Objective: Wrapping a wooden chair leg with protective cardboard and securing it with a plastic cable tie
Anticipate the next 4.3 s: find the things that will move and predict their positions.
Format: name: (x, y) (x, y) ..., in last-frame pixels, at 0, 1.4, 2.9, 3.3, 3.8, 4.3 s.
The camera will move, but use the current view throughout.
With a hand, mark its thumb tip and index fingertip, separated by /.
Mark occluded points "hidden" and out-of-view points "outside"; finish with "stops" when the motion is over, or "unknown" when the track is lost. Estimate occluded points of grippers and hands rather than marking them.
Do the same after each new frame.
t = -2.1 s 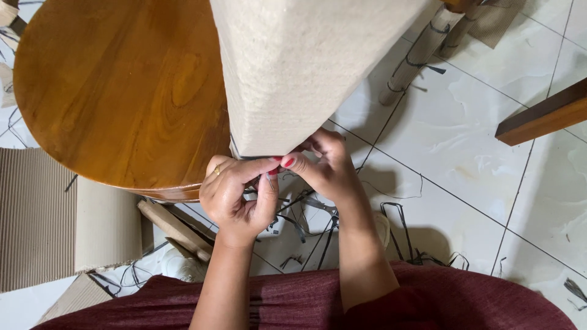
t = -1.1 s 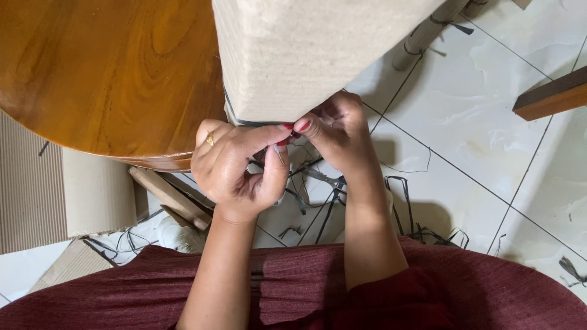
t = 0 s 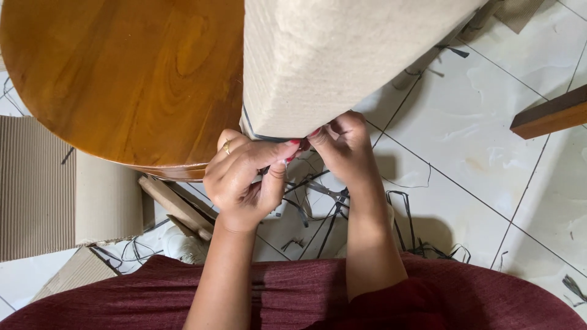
black plastic tie string: (288, 139) (299, 135) (302, 127) (311, 126) (308, 115) (287, 116)
left hand: (284, 149)/(298, 144) (290, 167)/(288, 168) (298, 152)/(291, 150) (316, 137)/(315, 139) (301, 126)/(309, 131) (285, 124)/(294, 140)
right hand: (305, 124)/(304, 137) (308, 160)/(305, 142) (325, 126)/(323, 118) (328, 134)/(324, 129) (315, 131)/(302, 138) (304, 133)/(299, 142)

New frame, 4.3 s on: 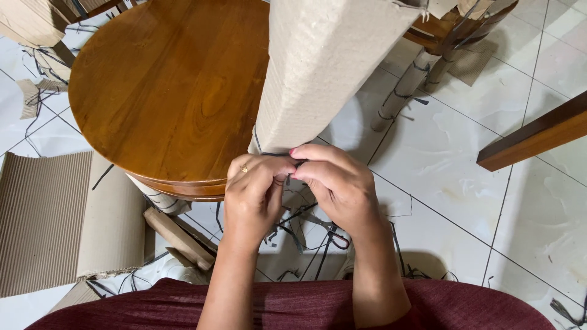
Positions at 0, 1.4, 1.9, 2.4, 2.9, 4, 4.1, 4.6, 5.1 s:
left hand: (285, 161)/(292, 173) (287, 164)/(277, 151) (292, 161)/(278, 150) (287, 162)/(268, 147) (289, 161)/(273, 152) (291, 161)/(275, 158) (290, 159)/(274, 158) (289, 161)/(277, 162) (292, 160)/(280, 161)
right hand: (299, 168)/(295, 175) (301, 163)/(290, 177) (297, 154)/(297, 160) (302, 154)/(293, 154) (298, 156)/(294, 157) (298, 158)/(298, 158) stops

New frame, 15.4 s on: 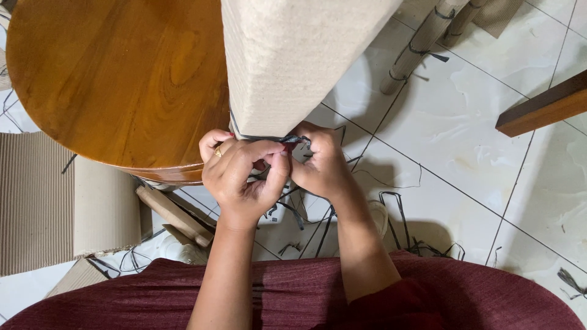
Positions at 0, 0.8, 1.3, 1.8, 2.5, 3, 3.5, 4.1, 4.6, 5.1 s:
left hand: (279, 144)/(284, 148) (277, 146)/(283, 151) (274, 147)/(277, 149) (279, 150)/(269, 145) (281, 150)/(287, 159) (280, 152)/(283, 169) (289, 139)/(259, 131) (276, 141)/(289, 142) (285, 143)/(271, 131) (280, 140)/(258, 127)
right hand: (269, 150)/(281, 160) (274, 151)/(279, 152) (293, 151)/(290, 149) (291, 146)/(296, 159) (289, 132)/(302, 127) (300, 127)/(302, 123) (302, 146)/(301, 147) (301, 148)/(294, 159) (299, 144)/(288, 157) (295, 133)/(289, 140)

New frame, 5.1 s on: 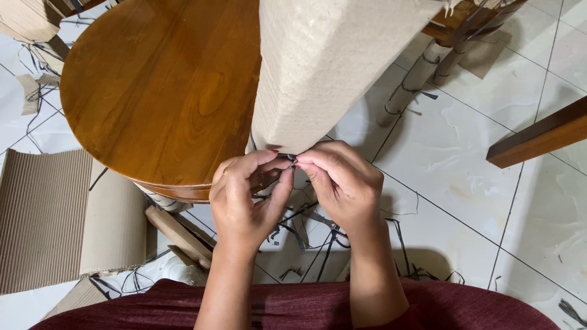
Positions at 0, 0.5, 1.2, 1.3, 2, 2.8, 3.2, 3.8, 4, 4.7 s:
left hand: (289, 164)/(273, 152) (290, 163)/(276, 155) (295, 162)/(275, 156) (294, 162)/(274, 156) (292, 160)/(283, 160) (292, 164)/(290, 168) (290, 162)/(286, 168) (293, 164)/(287, 166) (293, 167)/(286, 166) (290, 172)/(280, 157)
right hand: (304, 158)/(298, 163) (306, 158)/(305, 158) (304, 165)/(303, 168) (302, 165)/(303, 168) (295, 167)/(292, 173) (293, 169)/(295, 173) (290, 167)/(295, 170) (295, 169)/(295, 171) (299, 166)/(296, 171) (294, 172)/(288, 170)

